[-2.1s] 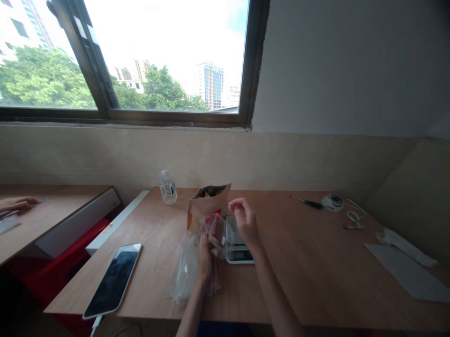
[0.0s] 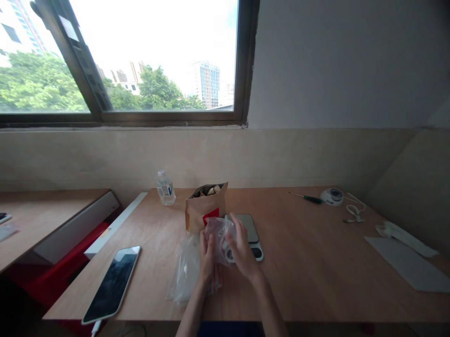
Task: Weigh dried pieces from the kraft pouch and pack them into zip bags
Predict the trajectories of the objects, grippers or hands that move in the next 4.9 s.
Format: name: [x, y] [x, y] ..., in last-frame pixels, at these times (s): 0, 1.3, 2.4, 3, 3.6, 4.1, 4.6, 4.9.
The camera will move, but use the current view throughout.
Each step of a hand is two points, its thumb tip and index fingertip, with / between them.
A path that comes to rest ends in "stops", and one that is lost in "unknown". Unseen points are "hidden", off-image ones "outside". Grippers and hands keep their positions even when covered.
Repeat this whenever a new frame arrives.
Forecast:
clear zip bag: [219, 240] [201, 260] [204, 266] stops
left hand: [210, 236]/[212, 228] [196, 236]/[198, 232] [208, 255]/[209, 244] [214, 257]/[208, 244] [209, 256]/[210, 246] [202, 249]/[197, 238] [206, 222]/[191, 204] [200, 219]/[186, 205]
right hand: [225, 231]/[230, 213] [210, 240]/[208, 238] [271, 253]/[265, 253] [257, 262]/[247, 251] [257, 261]/[247, 252] [275, 253]/[266, 248] [272, 252]/[265, 250] [271, 252]/[263, 252]

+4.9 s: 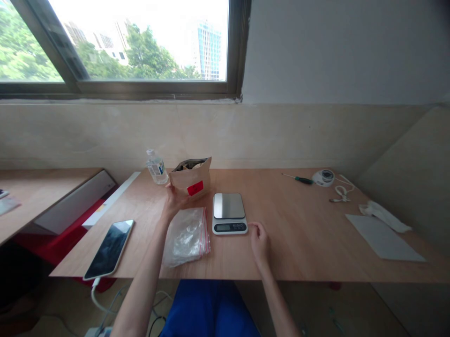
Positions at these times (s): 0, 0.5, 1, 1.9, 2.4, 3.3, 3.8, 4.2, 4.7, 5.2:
kraft paper pouch with red label: [191, 180] [187, 179] [187, 178] [196, 194] [193, 193] [194, 192] stops
left hand: [190, 197]/[176, 184] [180, 197]/[170, 187] [181, 188]/[170, 184] [176, 204]/[177, 200] [184, 206]/[186, 202] [183, 203]/[186, 202] [186, 202]/[188, 200] [188, 204]/[190, 200] [185, 202]/[188, 200] [184, 200]/[187, 198]
right hand: [255, 227]/[249, 226] [254, 226]/[248, 227] [253, 227]/[247, 227] [199, 206]/[196, 206] [191, 210]/[191, 207] [230, 206]/[229, 200] [227, 206]/[225, 200] [213, 202]/[212, 199] [226, 211]/[222, 204] [234, 211]/[234, 206]

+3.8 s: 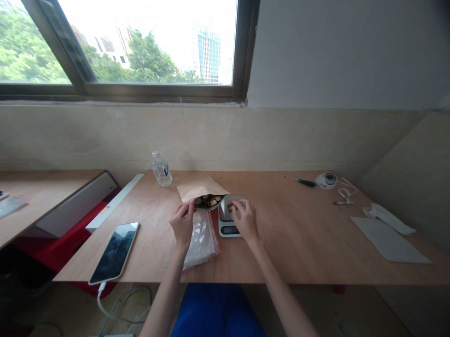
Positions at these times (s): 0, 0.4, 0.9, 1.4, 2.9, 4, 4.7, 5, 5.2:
right hand: [234, 208]/[231, 202] [220, 204]/[218, 201] [234, 213]/[229, 206] [241, 213]/[239, 208] [208, 206]/[209, 208] [211, 205]/[208, 206] [208, 206]/[206, 208] [203, 209]/[207, 207] [203, 208]/[208, 205]

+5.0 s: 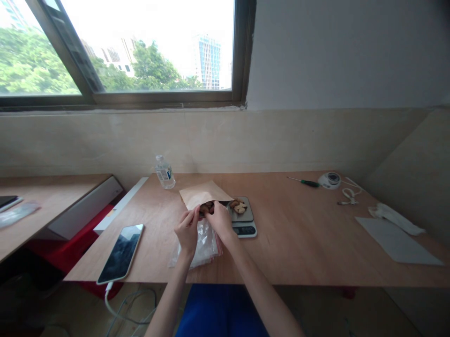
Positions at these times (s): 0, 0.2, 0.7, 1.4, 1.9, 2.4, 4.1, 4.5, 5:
kraft paper pouch with red label: [205, 197] [204, 197] [204, 196] [198, 189] [193, 181] stops
clear zip bag: [202, 243] [202, 243] [202, 243] [202, 243] [202, 243] [202, 243] [198, 227] [222, 212] [216, 203]
left hand: [198, 211]/[200, 207] [198, 211]/[200, 207] [197, 209]/[199, 205] [182, 185]/[185, 187] [187, 179]/[172, 170] [193, 207]/[190, 200] [201, 227]/[201, 233] [210, 224]/[213, 228] [198, 201]/[199, 210]
right hand: [206, 211]/[210, 208] [205, 209]/[211, 206] [207, 206]/[209, 202] [233, 215]/[236, 212] [244, 216]/[243, 211] [272, 228]/[270, 225] [267, 229]/[262, 228] [228, 223]/[226, 225] [235, 217]/[235, 206]

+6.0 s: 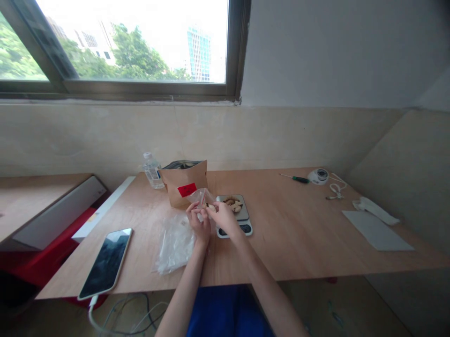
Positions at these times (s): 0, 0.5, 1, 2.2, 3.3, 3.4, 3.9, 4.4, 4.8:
clear zip bag: [202, 206] [203, 210] [203, 210] [202, 209] [203, 207] [202, 207] [200, 203] [222, 213] [231, 219]
bunch of tan dried pieces: [231, 205] [231, 205] [230, 206] [202, 211] [202, 207] [202, 207] [201, 203] [225, 217] [233, 222]
left hand: [201, 210]/[203, 213] [195, 211]/[199, 214] [194, 211]/[198, 213] [190, 211]/[194, 215] [193, 210]/[196, 213] [192, 210]/[196, 213] [188, 213]/[193, 216] [195, 212]/[197, 208] [212, 205]/[213, 207]
right hand: [206, 207]/[207, 207] [219, 201]/[219, 199] [230, 208]/[235, 201] [225, 201]/[225, 195] [202, 203]/[199, 197] [201, 205]/[196, 199] [210, 217]/[214, 204] [240, 206]/[234, 206] [249, 205]/[245, 207]

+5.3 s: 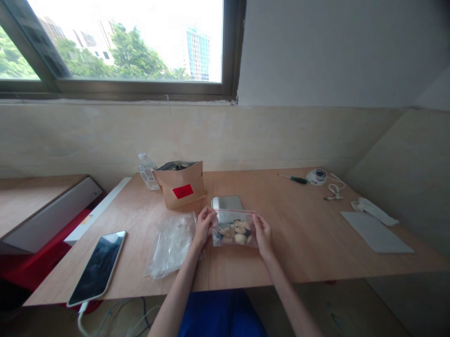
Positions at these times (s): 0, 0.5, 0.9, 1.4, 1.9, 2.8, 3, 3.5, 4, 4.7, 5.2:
left hand: [215, 212]/[213, 216] [217, 217]/[214, 220] [219, 217]/[216, 221] [223, 217]/[221, 218] [221, 217]/[217, 219] [222, 218]/[222, 217] [223, 219]/[222, 220] [221, 220]/[221, 223] [224, 224]/[225, 223] stops
right hand: [255, 215]/[250, 217] [257, 218]/[253, 219] [258, 219]/[255, 219] [254, 219]/[252, 219] [257, 218]/[254, 219] [252, 221]/[249, 220] [251, 220]/[249, 219] [249, 218]/[247, 219] [245, 221]/[244, 220] [246, 222]/[245, 222] [240, 225]/[239, 226]

